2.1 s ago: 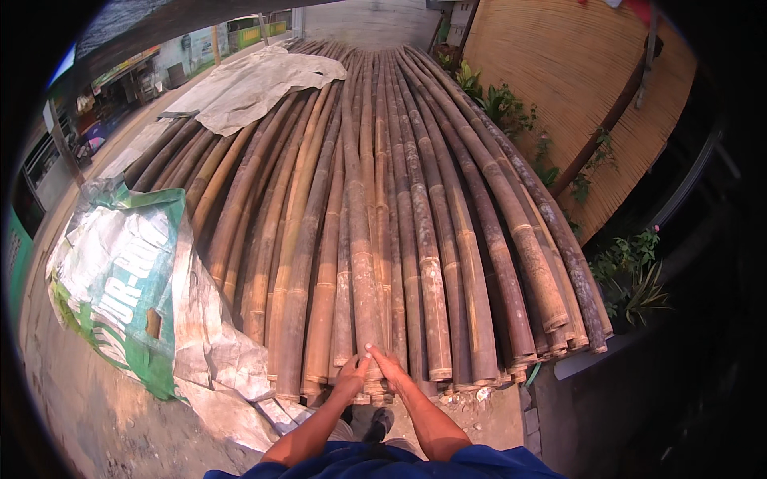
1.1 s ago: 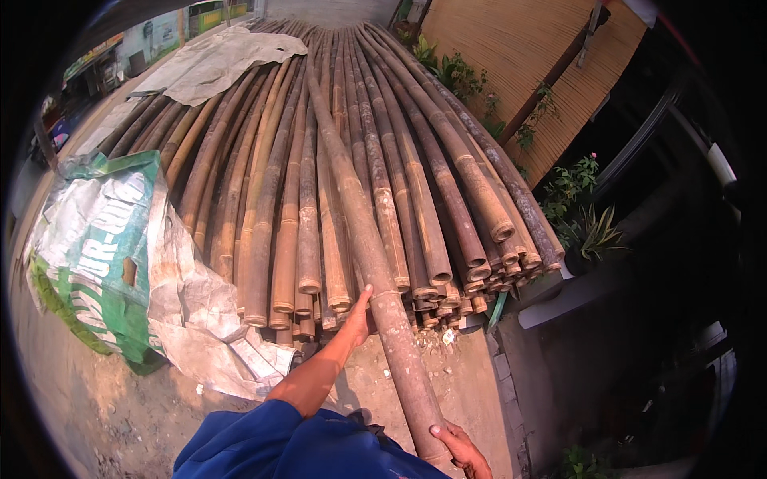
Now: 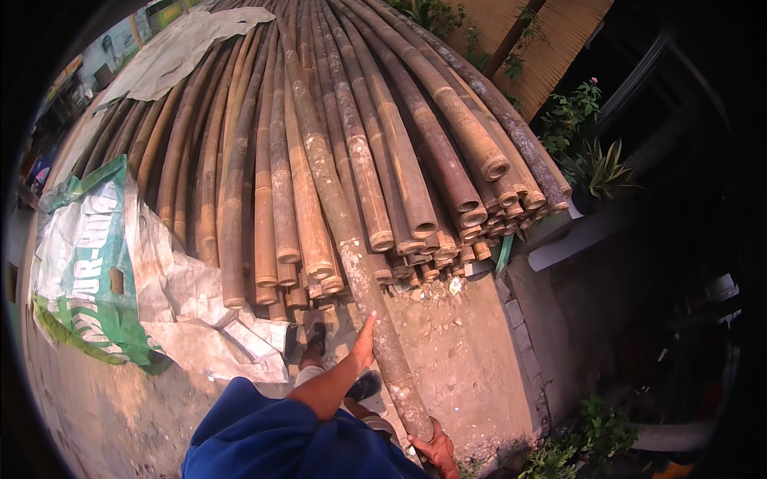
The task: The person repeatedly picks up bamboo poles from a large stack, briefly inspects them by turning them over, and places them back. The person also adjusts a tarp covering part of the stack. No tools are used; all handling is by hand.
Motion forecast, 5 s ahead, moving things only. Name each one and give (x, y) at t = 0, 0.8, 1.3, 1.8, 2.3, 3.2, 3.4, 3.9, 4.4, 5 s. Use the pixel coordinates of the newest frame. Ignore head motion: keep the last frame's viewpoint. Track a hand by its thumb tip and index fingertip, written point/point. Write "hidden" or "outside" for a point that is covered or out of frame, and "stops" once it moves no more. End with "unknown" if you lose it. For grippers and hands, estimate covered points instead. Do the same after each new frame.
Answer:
brown bamboo pole with white speckles: (337, 210) (346, 217) (356, 228) (356, 258) (359, 232) (359, 195) (346, 201) (329, 196) (299, 193) (290, 191)
left hand: (373, 312)/(380, 319) (371, 298)/(388, 302) (372, 271)/(391, 279) (379, 320)/(412, 327) (414, 307)/(431, 312) (448, 303)/(451, 307) (424, 312)/(434, 317) (392, 308)/(409, 315) (363, 295)/(387, 303) (346, 271)/(366, 277)
right hand: (408, 438)/(430, 422) (414, 383)/(399, 393) (425, 426)/(431, 404) (434, 432)/(424, 412) (497, 442)/(476, 415) (526, 430)/(510, 412) (489, 431)/(479, 415) (449, 437)/(448, 420) (419, 425)/(412, 412) (400, 405)/(386, 390)

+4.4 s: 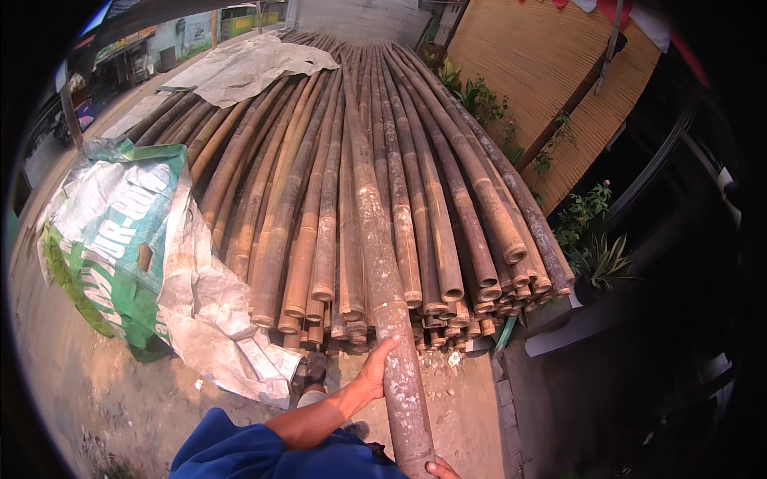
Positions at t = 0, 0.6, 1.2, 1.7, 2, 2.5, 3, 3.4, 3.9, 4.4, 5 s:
brown bamboo pole with white speckles: (376, 239) (371, 235) (326, 230) (301, 225) (311, 217) (321, 195) (331, 187) stops
left hand: (398, 336)/(413, 347) (390, 312)/(402, 322) (325, 341)/(332, 346) (302, 355)/(285, 350) (314, 332)/(302, 327) (309, 314)/(308, 316) (333, 295)/(310, 282) (307, 311)/(293, 301) (278, 392)/(267, 397) (273, 371)/(274, 378) (263, 378)/(263, 385)
right hand: (420, 459)/(411, 450) (413, 433)/(396, 423) (320, 439)/(336, 416) (290, 430)/(295, 427) (303, 402)/(305, 407) (309, 301)/(308, 313) (341, 312)/(353, 298) (345, 316)/(355, 300) (365, 312)/(371, 302) (364, 326)/(368, 316) (366, 348)/(375, 338)

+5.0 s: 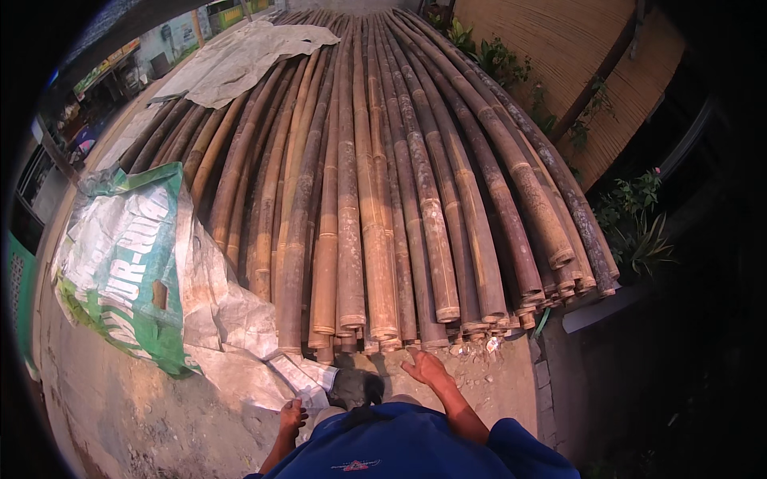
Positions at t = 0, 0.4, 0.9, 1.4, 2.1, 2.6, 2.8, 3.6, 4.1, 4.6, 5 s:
left hand: (298, 397)/(300, 401) (287, 411)/(288, 414) (276, 417)/(277, 420) (291, 430)/(289, 428) (341, 461)/(327, 452) (351, 468)/(339, 459) (346, 469)/(333, 461) (345, 468)/(335, 461) (359, 465)/(350, 459) stops
right hand: (402, 365)/(410, 350) (380, 389)/(389, 374) (377, 433)/(388, 421) (413, 455)/(421, 446) outside outside outside outside outside outside outside

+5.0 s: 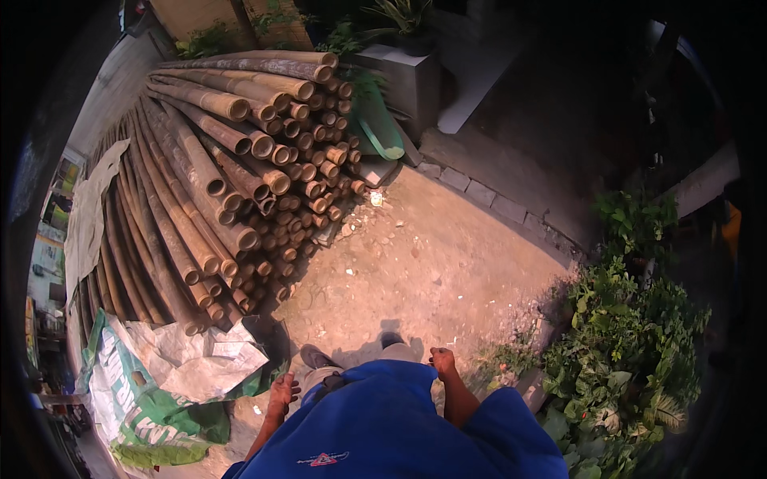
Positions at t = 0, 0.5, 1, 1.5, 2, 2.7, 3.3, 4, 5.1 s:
thick grey-brown bamboo pole: (228, 86) (228, 86) (228, 86) (228, 86) (228, 86) (228, 86) (228, 86) (228, 86) (240, 70)
left hand: (291, 371)/(293, 375) (291, 366)/(291, 369) (297, 372)/(298, 375) (304, 374)/(309, 377) (302, 379)/(310, 382) (304, 381)/(312, 385) (292, 380)/(300, 382) (284, 307)/(290, 314) (275, 93)/(262, 105)
right hand: (430, 348)/(429, 351) (432, 355)/(432, 357) (437, 349)/(437, 351) (441, 341)/(444, 343) (432, 334)/(434, 336) (432, 334)/(440, 332) (433, 329)/(441, 329) (392, 267)/(393, 272) (295, 118)/(300, 123)

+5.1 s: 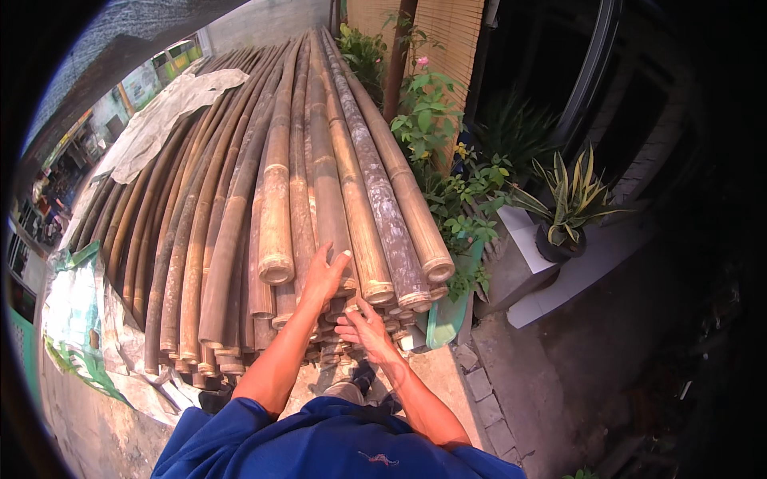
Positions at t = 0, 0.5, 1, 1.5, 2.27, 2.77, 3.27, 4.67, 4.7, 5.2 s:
thick grey-brown bamboo pole: (326, 180) (323, 164) (322, 164) (325, 160) (334, 199) (379, 226) (417, 216) (382, 227) (375, 224) (307, 166)
left hand: (347, 254)/(329, 242) (356, 244)/(335, 230) (353, 247)/(336, 236) (348, 230)/(340, 228) (365, 330)/(345, 308) (416, 326)/(446, 331) (479, 322)/(471, 329) (401, 333)/(448, 340) (387, 326)/(438, 336) (248, 242)/(274, 221)
right hand: (348, 311)/(356, 301) (356, 286)/(336, 308) (360, 282)/(342, 301) (375, 276)/(335, 295) (398, 367)/(390, 346) (501, 441)/(466, 428) (527, 422)/(538, 402) (488, 445)/(501, 402) (471, 442)/(488, 399) (293, 299)/(300, 270)

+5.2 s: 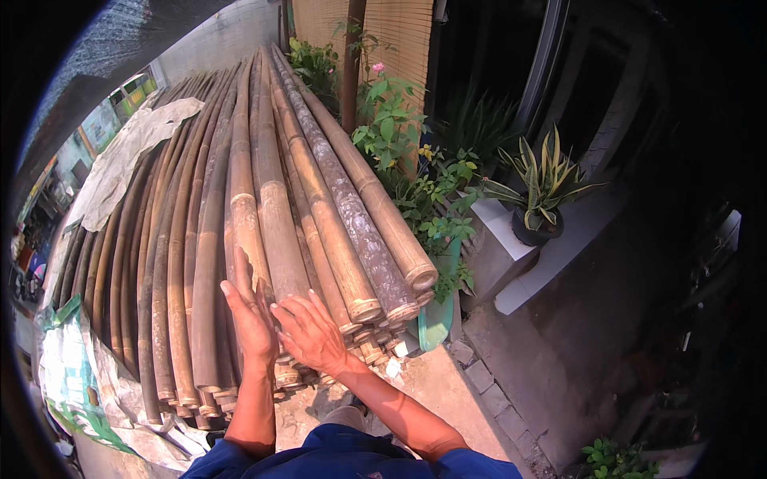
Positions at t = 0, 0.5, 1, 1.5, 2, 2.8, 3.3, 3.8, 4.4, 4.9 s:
thick grey-brown bamboo pole: (272, 192) (295, 196) stops
thick yellow-tan bamboo pole: (315, 194) (315, 194) (295, 180) (283, 158) (282, 147) (280, 121) (287, 155) (351, 192) (407, 271) (429, 303)
left hand: (225, 284)/(248, 256) (339, 320)/(338, 307) (362, 313)/(361, 314) (363, 308)/(354, 315) (352, 298)/(362, 306) (340, 266)/(379, 266) (341, 324)/(363, 332) (423, 347)/(428, 356) (434, 339)/(447, 340) (383, 340)/(434, 342)
right hand: (280, 333)/(282, 303) (374, 330)/(379, 327) (383, 313)/(378, 315) (388, 320)/(384, 323) (390, 324)/(384, 327) (406, 234)/(383, 242) (356, 287)/(355, 295) (464, 411)/(486, 378) (486, 468)/(498, 427) outside/(480, 449)

